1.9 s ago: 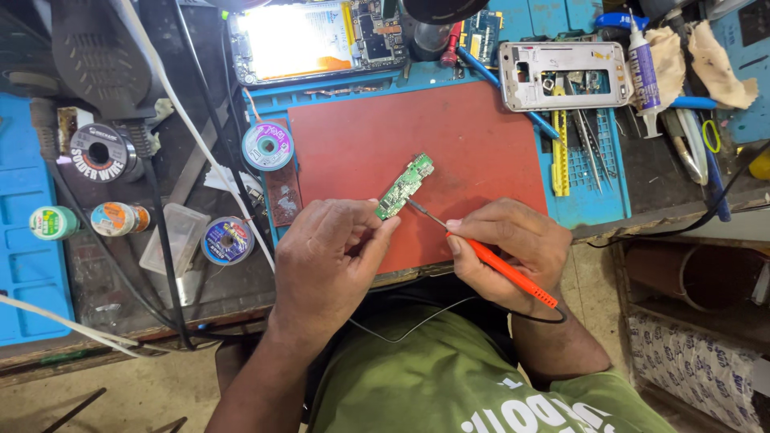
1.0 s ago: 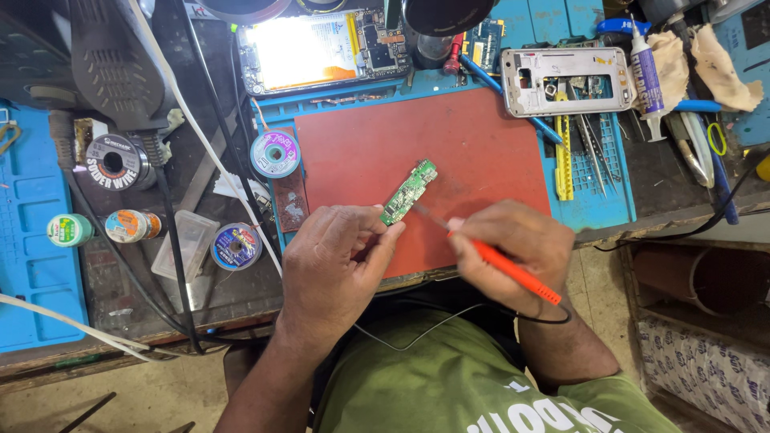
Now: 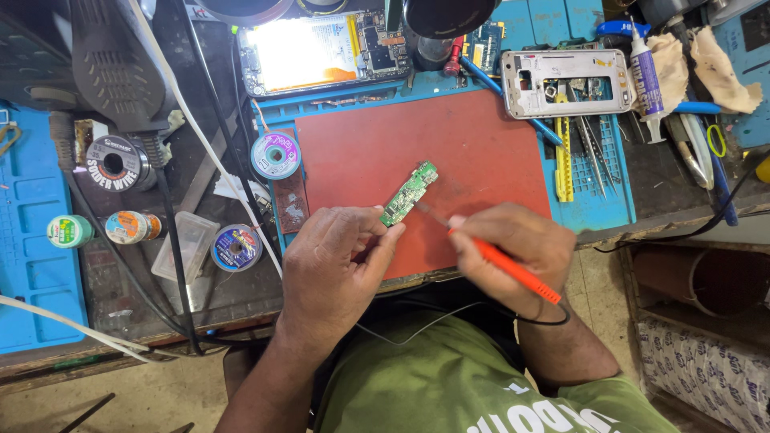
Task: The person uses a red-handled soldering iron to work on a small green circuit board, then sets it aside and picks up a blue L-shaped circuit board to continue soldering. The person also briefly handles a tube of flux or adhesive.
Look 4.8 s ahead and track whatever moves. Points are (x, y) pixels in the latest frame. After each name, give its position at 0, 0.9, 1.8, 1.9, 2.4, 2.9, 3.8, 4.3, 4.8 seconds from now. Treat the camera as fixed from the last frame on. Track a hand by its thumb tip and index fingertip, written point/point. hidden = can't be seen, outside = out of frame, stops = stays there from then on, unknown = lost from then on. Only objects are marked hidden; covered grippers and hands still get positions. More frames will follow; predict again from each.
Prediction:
red-handled soldering iron: (494, 257) (491, 263) (507, 235) (510, 238) (507, 250) (497, 258) (495, 260) (497, 254) (500, 251)
right hand: (459, 239)/(460, 224) (452, 247)/(454, 230) (461, 227)/(469, 207) (466, 221)/(471, 206) (461, 225)/(465, 215) (454, 235)/(457, 226) (451, 240)/(455, 226) (461, 229)/(463, 216) (462, 227)/(465, 210)

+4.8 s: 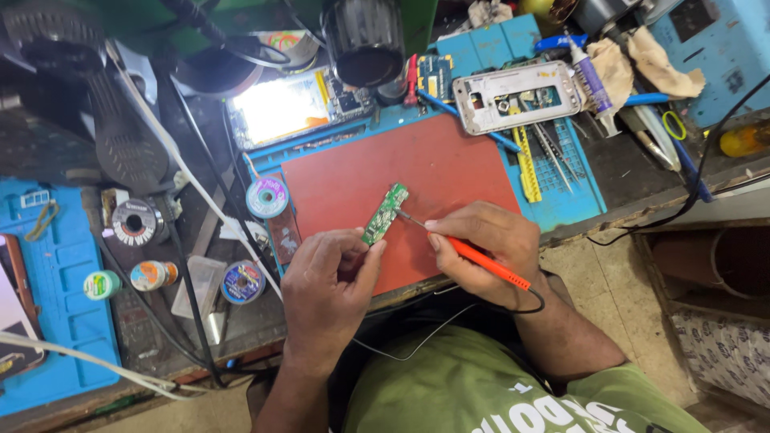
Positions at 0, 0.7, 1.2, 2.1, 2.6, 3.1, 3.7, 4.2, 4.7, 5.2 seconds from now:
red-handled soldering iron: (472, 254) (470, 256) (467, 260) (467, 260) (465, 267) (464, 269) (470, 256) (465, 267) (468, 264) (471, 260)
right hand: (436, 237)/(434, 222) (434, 238)/(430, 224) (429, 243)/(428, 230) (433, 247)/(434, 232) (429, 258)/(428, 241) (428, 259)/(426, 245) (437, 240)/(438, 224) (429, 258)/(427, 241) (434, 253)/(432, 239) (435, 243)/(436, 230)

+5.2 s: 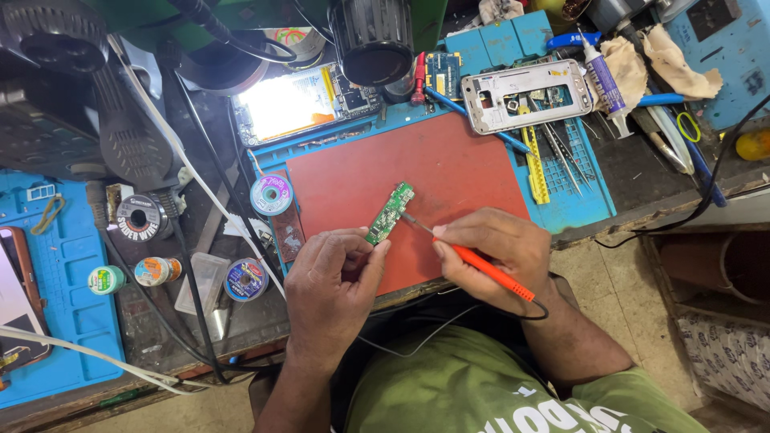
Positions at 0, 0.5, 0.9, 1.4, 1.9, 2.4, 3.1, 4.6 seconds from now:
red-handled soldering iron: (476, 262) (473, 262) (471, 265) (474, 259) (464, 271) (464, 267) (460, 271) (466, 266)
right hand: (440, 245)/(442, 231) (437, 245)/(438, 232) (436, 247)/(437, 236) (440, 240)/(441, 225) (429, 260)/(427, 244) (429, 251)/(428, 238) (424, 261)/(422, 245) (430, 251)/(432, 238)

